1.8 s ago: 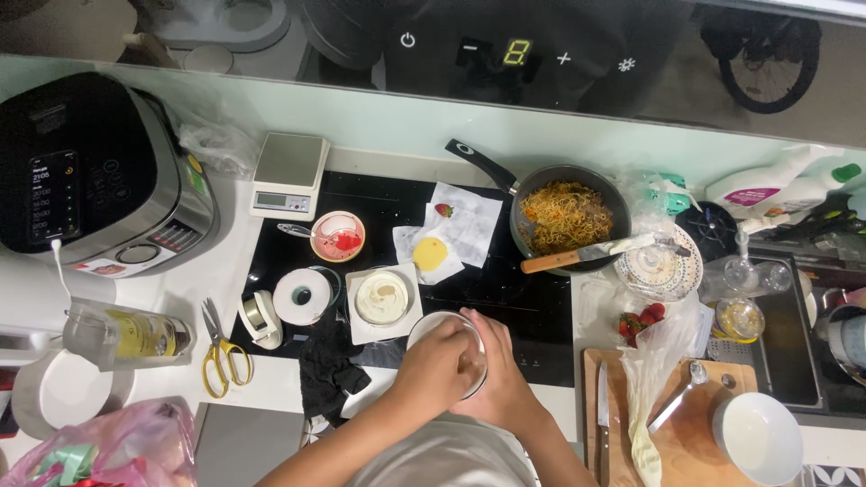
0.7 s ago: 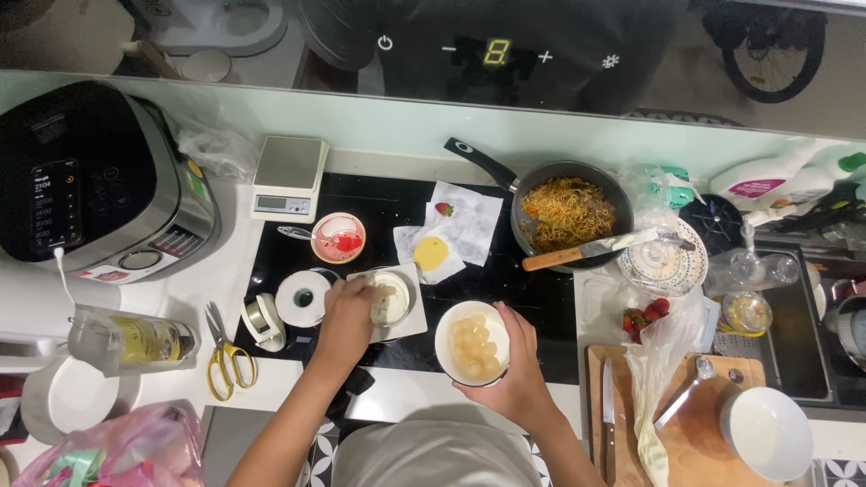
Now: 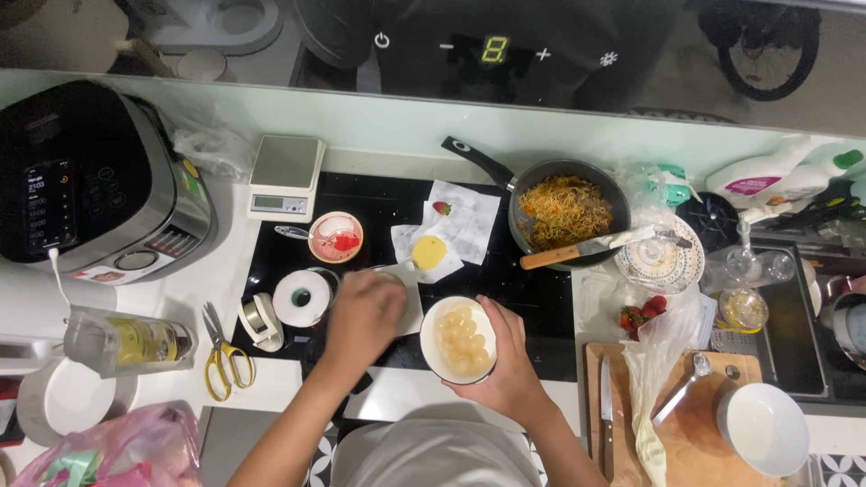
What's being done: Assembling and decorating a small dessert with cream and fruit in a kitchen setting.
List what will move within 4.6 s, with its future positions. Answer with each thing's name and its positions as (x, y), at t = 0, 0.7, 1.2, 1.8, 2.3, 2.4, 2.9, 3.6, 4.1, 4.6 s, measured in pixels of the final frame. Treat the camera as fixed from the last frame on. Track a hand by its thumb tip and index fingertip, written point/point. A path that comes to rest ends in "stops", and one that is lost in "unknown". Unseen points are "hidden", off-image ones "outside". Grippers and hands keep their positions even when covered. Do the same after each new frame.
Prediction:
small white bowl of pale fruit: (459, 340) (478, 342) (483, 332) stops
left hand: (395, 301)/(398, 295) (445, 328)/(448, 325) (436, 336)/(439, 330) (372, 301)/(375, 292) (360, 309)/(375, 281) (362, 306)/(376, 280) (363, 320)/(364, 310) (390, 299)/(387, 292) (384, 308)/(378, 300) (375, 307)/(378, 292)
right hand: (447, 381)/(485, 298) (464, 382)/(505, 313) (456, 354)/(469, 314) (417, 307)/(415, 301) (420, 305)/(421, 295) (420, 304)/(421, 294) (412, 298)/(413, 292) (398, 296)/(396, 290) (388, 305)/(388, 301) (396, 306)/(386, 297)

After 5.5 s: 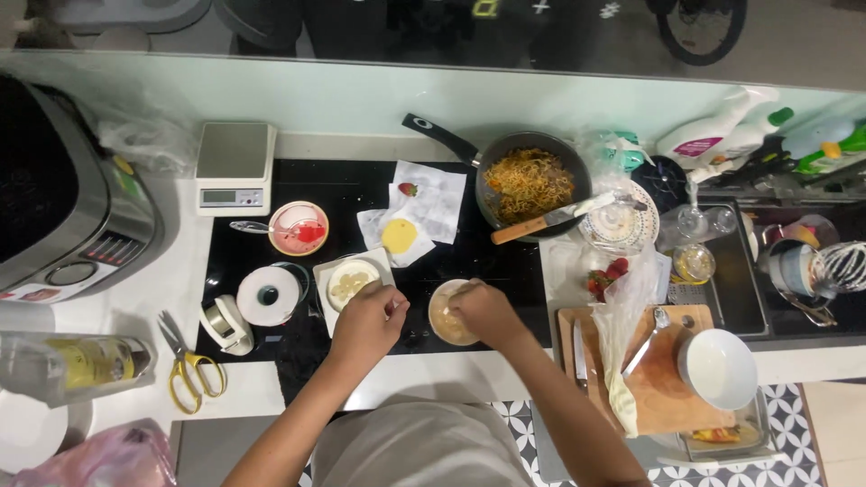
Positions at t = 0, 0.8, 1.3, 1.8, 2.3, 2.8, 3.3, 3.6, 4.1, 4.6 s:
pale fruit piece: hidden (413, 307) (364, 282) hidden hidden hidden hidden hidden hidden hidden
left hand: (405, 305)/(400, 304) (410, 321)/(411, 310) (361, 289)/(361, 291) (339, 306)/(339, 303) (340, 307)/(333, 297) (333, 295)/(327, 284) (335, 311)/(348, 300) (354, 302)/(362, 289) (360, 313)/(369, 300) (346, 307)/(355, 296)
right hand: (456, 313)/(461, 315) (417, 309)/(422, 309) (367, 287)/(366, 287) (365, 293)/(368, 290) (372, 296)/(360, 299) (378, 308)/(358, 310) (426, 275)/(413, 270) (446, 309)/(444, 306) (448, 329)/(444, 326) (456, 312)/(459, 311)

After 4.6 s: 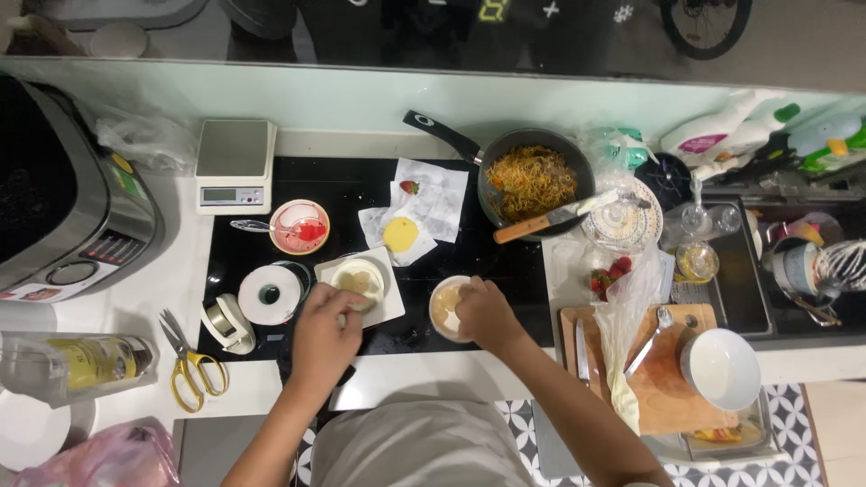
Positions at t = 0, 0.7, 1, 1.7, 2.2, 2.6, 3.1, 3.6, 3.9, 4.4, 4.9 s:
left hand: (354, 314)/(363, 303) (389, 302)/(381, 287) (371, 293)/(368, 283) (371, 299)/(374, 295) (311, 275)/(310, 270) (339, 301)/(348, 286) (343, 298)/(347, 283) (334, 309)/(350, 288) (329, 304)/(347, 287) (340, 301)/(360, 282) (334, 302)/(346, 281)
right hand: (462, 318)/(465, 318) (389, 289)/(387, 283) (384, 284)/(378, 282) (404, 271)/(412, 264) (361, 275)/(359, 272) (369, 283)/(369, 283) (364, 290)/(367, 285) (385, 285)/(357, 276) (404, 278)/(385, 278) (467, 307)/(464, 304) (473, 311)/(479, 313)

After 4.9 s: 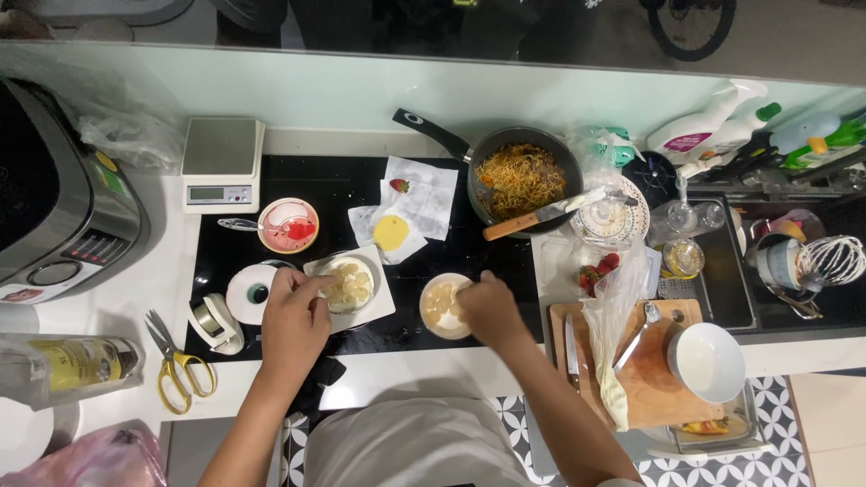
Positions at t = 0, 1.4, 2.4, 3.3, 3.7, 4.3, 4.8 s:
left hand: (320, 299)/(332, 278) (391, 353)/(403, 343) (324, 273)/(325, 259) (324, 297)/(331, 285) (329, 304)/(333, 300) (324, 300)/(327, 294) (327, 374)/(298, 370)
right hand: (461, 305)/(468, 306) (431, 324)/(447, 316) (350, 277)/(352, 272) (364, 288)/(347, 287) (375, 291)/(344, 296) (378, 292)/(342, 301) (466, 299)/(462, 294)

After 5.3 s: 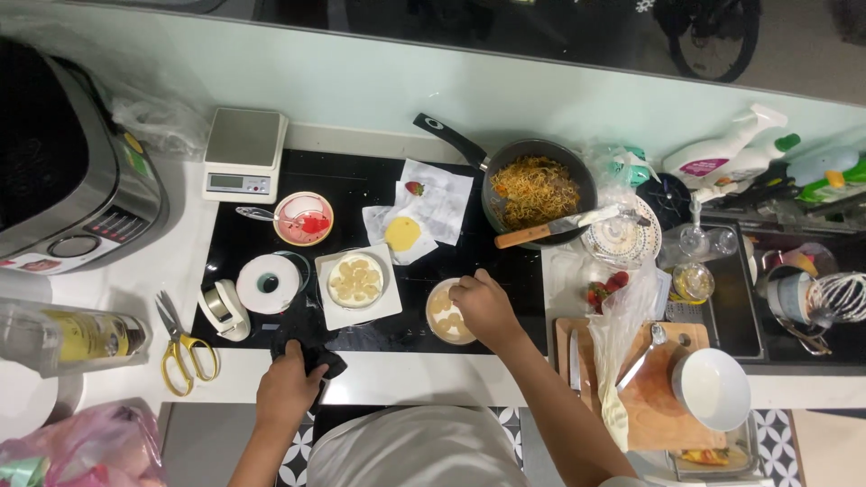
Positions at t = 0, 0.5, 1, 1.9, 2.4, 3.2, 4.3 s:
pale fruit piece: hidden hidden (378, 291) (355, 270) (348, 275) hidden hidden
left hand: (325, 369)/(297, 359) (326, 372)/(296, 364) (373, 309)/(367, 283) (354, 280)/(347, 272) (349, 283)/(339, 274) (338, 285)/(337, 279) (338, 288)/(341, 281)
right hand: (460, 302)/(456, 301) (450, 315)/(450, 298) (387, 291)/(382, 282) (363, 273)/(359, 263) (355, 285)/(350, 267) (369, 269)/(368, 264) (356, 280)/(351, 282)

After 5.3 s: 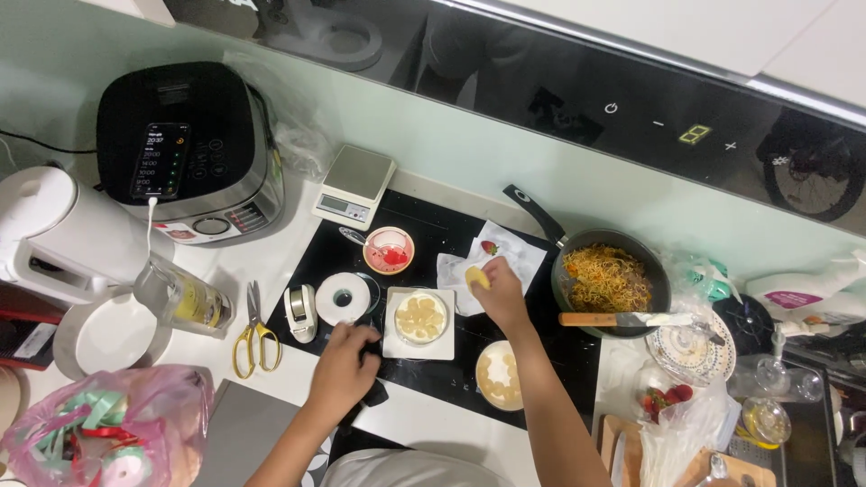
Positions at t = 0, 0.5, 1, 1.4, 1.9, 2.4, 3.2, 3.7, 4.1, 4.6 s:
round yellow sponge cake slice: (478, 279) (505, 316) (517, 332) (515, 335) (499, 325) (431, 316) (425, 325) (423, 322) (423, 327) (431, 330)
left hand: (370, 361)/(371, 340) (401, 342)/(403, 324) (399, 340)/(412, 325) (429, 333)/(451, 317) (434, 312)/(447, 293) (420, 319)/(410, 307) (413, 327)/(420, 314) (392, 304)/(396, 293) (370, 379)/(360, 351) (348, 383)/(346, 354)
right hand: (472, 285)/(484, 274) (500, 315)/(514, 306) (513, 331)/(527, 324) (512, 333)/(525, 325) (503, 321)/(510, 314) (439, 311)/(445, 301) (432, 328)/(424, 310) (432, 326)/(422, 309) (424, 336)/(413, 322) (365, 380)/(359, 367)

